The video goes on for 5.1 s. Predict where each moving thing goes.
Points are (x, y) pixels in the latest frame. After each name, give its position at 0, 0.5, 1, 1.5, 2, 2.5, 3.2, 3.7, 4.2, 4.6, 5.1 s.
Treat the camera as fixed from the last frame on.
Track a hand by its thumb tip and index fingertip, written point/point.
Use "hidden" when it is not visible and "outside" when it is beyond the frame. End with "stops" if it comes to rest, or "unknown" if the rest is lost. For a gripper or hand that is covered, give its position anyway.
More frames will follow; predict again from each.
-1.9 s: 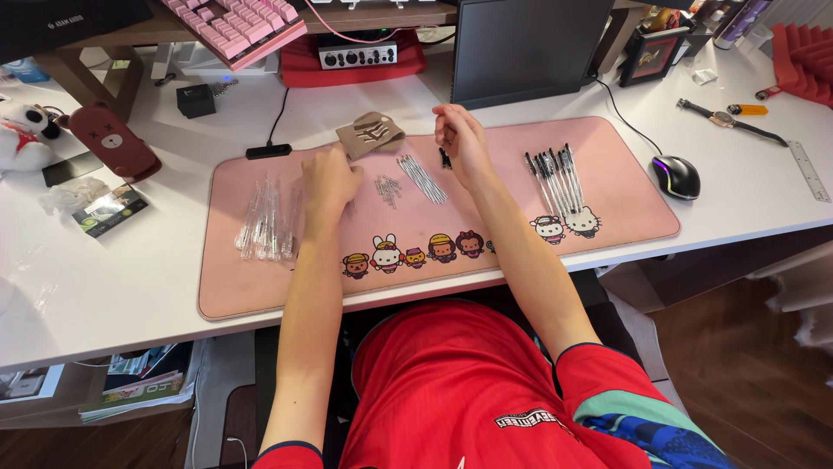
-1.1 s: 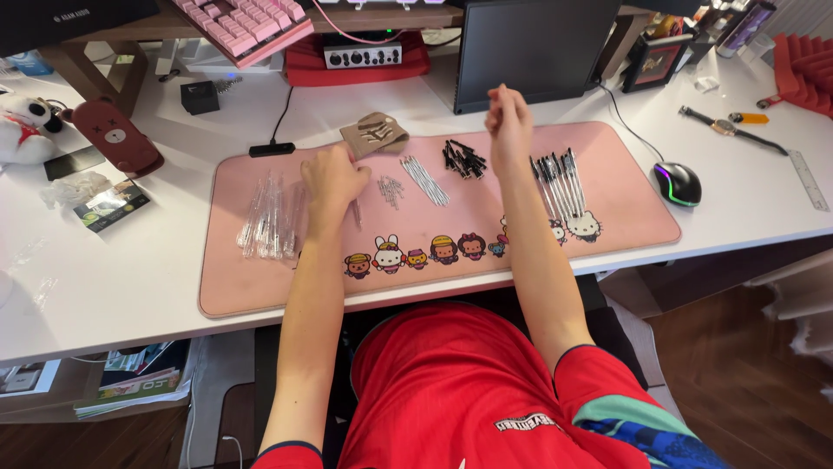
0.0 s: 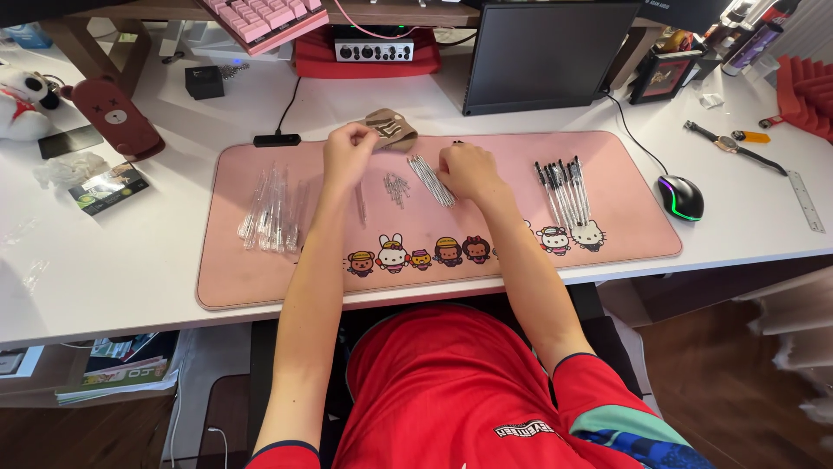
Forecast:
brown patterned cloth: (391, 130) (391, 130) (391, 130) (367, 137) (390, 119) (400, 115) (404, 109) (409, 110) (410, 107) (421, 106) (424, 108)
thin white pen refill: hidden hidden (411, 102) (332, 89) (366, 101) (398, 108) (401, 125) (411, 129) (406, 130) (419, 126) (420, 124)
left hand: (375, 135)/(377, 134) (377, 136)/(379, 136) (407, 134)/(416, 140) (344, 110)/(351, 111) (367, 121)/(366, 118) (395, 132)/(396, 131) (403, 138)/(400, 139) (406, 139)/(405, 141) stops
right hand: (446, 172)/(447, 172) (446, 169)/(447, 170) (411, 109)/(408, 112) (372, 155)/(368, 139) (404, 104)/(404, 102) (409, 108)/(404, 106) (406, 113)/(408, 123) (423, 103)/(420, 114) (414, 109)/(413, 117) (431, 100)/(428, 113) (440, 96)/(438, 108)

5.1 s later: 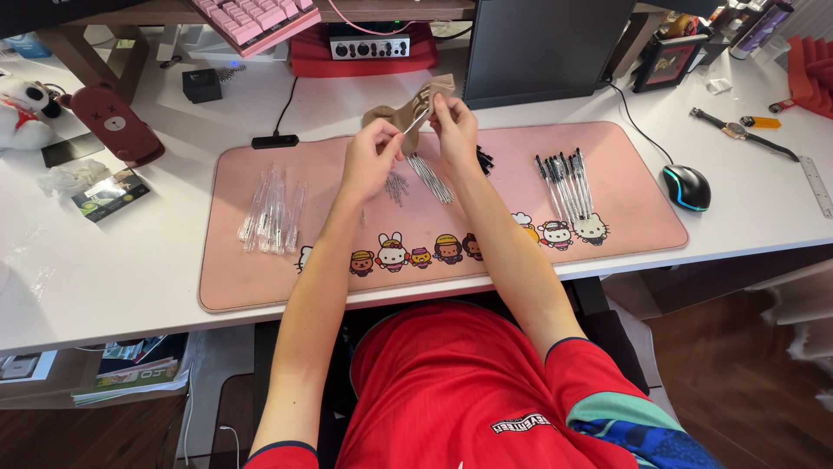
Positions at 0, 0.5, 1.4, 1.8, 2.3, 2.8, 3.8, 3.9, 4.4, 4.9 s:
brown patterned cloth: (419, 106) (415, 105) (408, 104) (402, 106) (402, 107) (406, 114) (392, 108) (396, 107) (393, 107) (406, 105)
thin white pen refill: (415, 122) (399, 106) (410, 126) (408, 139) (406, 139) (378, 116) (392, 137) (395, 132) (399, 116) (407, 127)
left hand: (402, 139)/(404, 140) (389, 128)/(392, 130) (403, 143)/(404, 130) (400, 135)/(416, 132) (410, 141)/(420, 130) (379, 109)/(392, 115) (401, 127)/(395, 136) (400, 128)/(396, 135) (401, 134)/(396, 134) (404, 138)/(403, 139)
right hand: (435, 93)/(434, 105) (419, 99)/(420, 107) (418, 98)/(415, 109) (414, 105)/(408, 113) (418, 105)/(410, 113) (420, 102)/(417, 111) (398, 116)/(394, 125) (406, 111)/(402, 118) (396, 116)/(397, 126) (416, 103)/(413, 114)

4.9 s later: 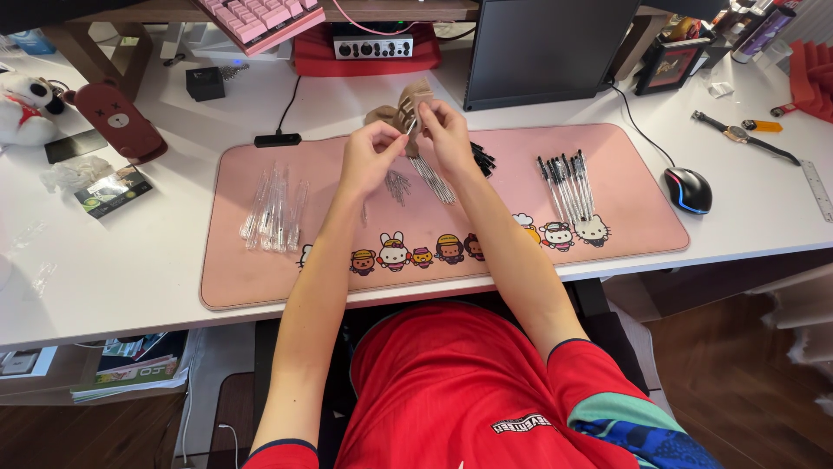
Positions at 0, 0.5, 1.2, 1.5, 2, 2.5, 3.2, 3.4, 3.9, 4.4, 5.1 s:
brown patterned cloth: (409, 106) (422, 109) (394, 104) (397, 96) (390, 120) (401, 120) stops
thin white pen refill: (410, 128) (403, 109) (399, 110) (392, 106) (352, 80) (381, 92) (431, 124) (432, 123) (437, 121) (442, 119) (444, 114)
clear pen barrel: (364, 210) (364, 210) (364, 210) (364, 210) (364, 210) (364, 210) (364, 210) (364, 210) (366, 200) (367, 191) (397, 181)
left hand: (407, 139)/(405, 139) (394, 128)/(393, 129) (395, 127)/(393, 130) (385, 121)/(386, 127) (350, 108)/(355, 113) (377, 114)/(378, 117) (365, 139)/(358, 145) (372, 151)/(355, 166) (372, 155)/(354, 158) (388, 135)/(385, 145) (414, 139)/(422, 153)
right hand: (419, 104)/(416, 114) (436, 93)/(434, 105) (397, 112)/(398, 124) (402, 71)/(404, 87) (403, 99)/(403, 100) (398, 105)/(390, 103) (444, 109)/(446, 95) (445, 109)/(446, 95) (449, 107)/(453, 93) (454, 105)/(460, 90) (456, 101)/(465, 88)

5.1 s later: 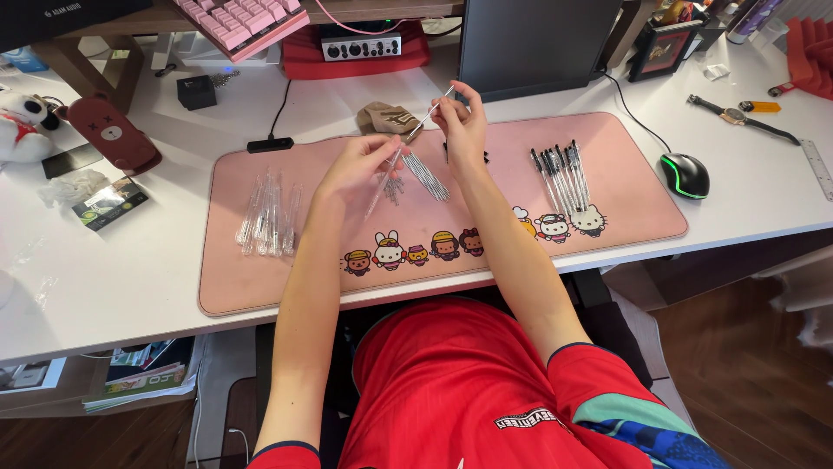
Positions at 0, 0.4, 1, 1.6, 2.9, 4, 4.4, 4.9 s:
thin white pen refill: (431, 112) (424, 114) (414, 121) (398, 140) hidden hidden hidden hidden
clear pen barrel: (384, 182) (383, 182) (382, 181) (381, 178) (377, 169) (376, 168) (375, 169) (355, 191)
left hand: (401, 139)/(410, 152) (400, 139)/(410, 155) (398, 137)/(408, 152) (398, 134)/(402, 147) (386, 123)/(392, 136) (381, 118)/(388, 131) (381, 118)/(388, 131) (368, 134)/(365, 140)
right hand: (442, 98)/(451, 85) (435, 101)/(442, 86) (424, 107)/(427, 92) (408, 115)/(410, 103) (386, 133)/(382, 124) (386, 133)/(377, 121) (384, 133)/(378, 120) (424, 105)/(418, 99)

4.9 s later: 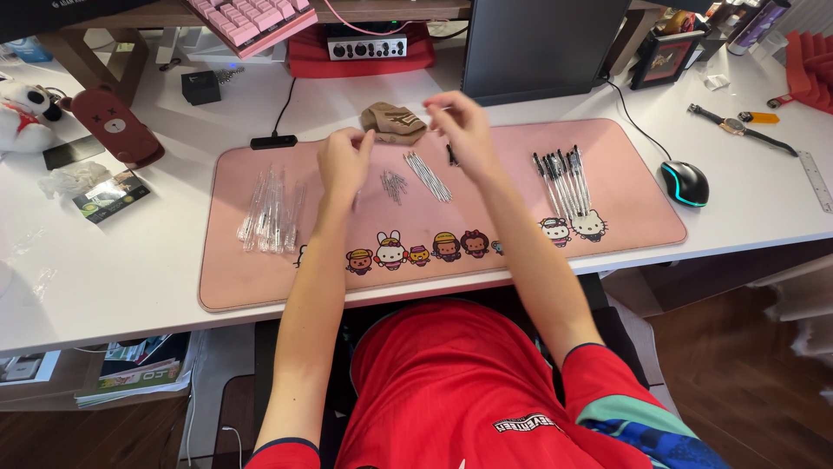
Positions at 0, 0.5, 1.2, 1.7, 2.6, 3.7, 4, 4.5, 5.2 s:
small black pen cap: hidden hidden (448, 115) (382, 116) (362, 104) hidden hidden (391, 123) (391, 123)
left hand: (373, 134)/(370, 140) (363, 160)/(353, 160) (371, 139)/(360, 141) (383, 125)/(377, 128) (361, 120)/(359, 117) (390, 133)/(388, 129) stops
right hand: (431, 106)/(424, 101) (468, 137)/(472, 136) (456, 120)/(460, 115) (378, 130)/(379, 123) (383, 118)/(385, 113) (396, 116)/(392, 124) (391, 117)/(392, 131) (401, 109)/(401, 132) (399, 111)/(396, 123)

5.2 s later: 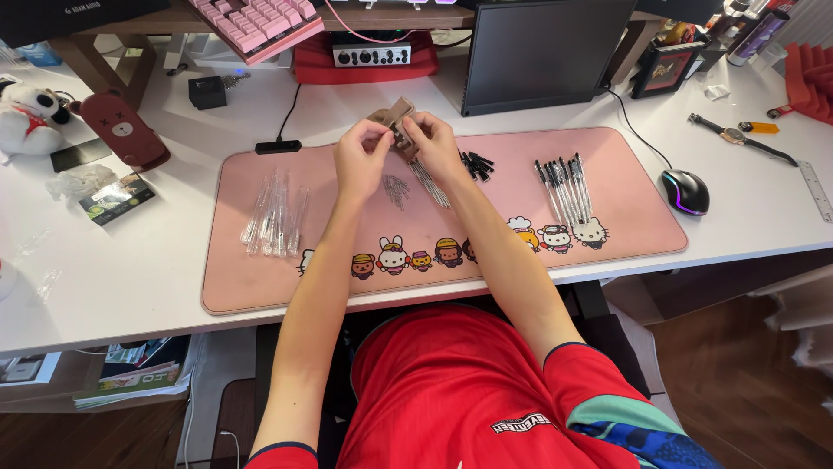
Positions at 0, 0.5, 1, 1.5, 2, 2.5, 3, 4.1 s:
small black pen cap: (393, 129) (386, 125) (383, 128) (367, 122) (387, 126) (392, 134) (392, 133) hidden
left hand: (390, 135)/(389, 131) (383, 128)/(382, 124) (389, 132)/(383, 123) (361, 117)/(364, 115) (393, 132)/(383, 114) (389, 129)/(388, 135) (393, 139)/(395, 141) (393, 130)/(395, 150)

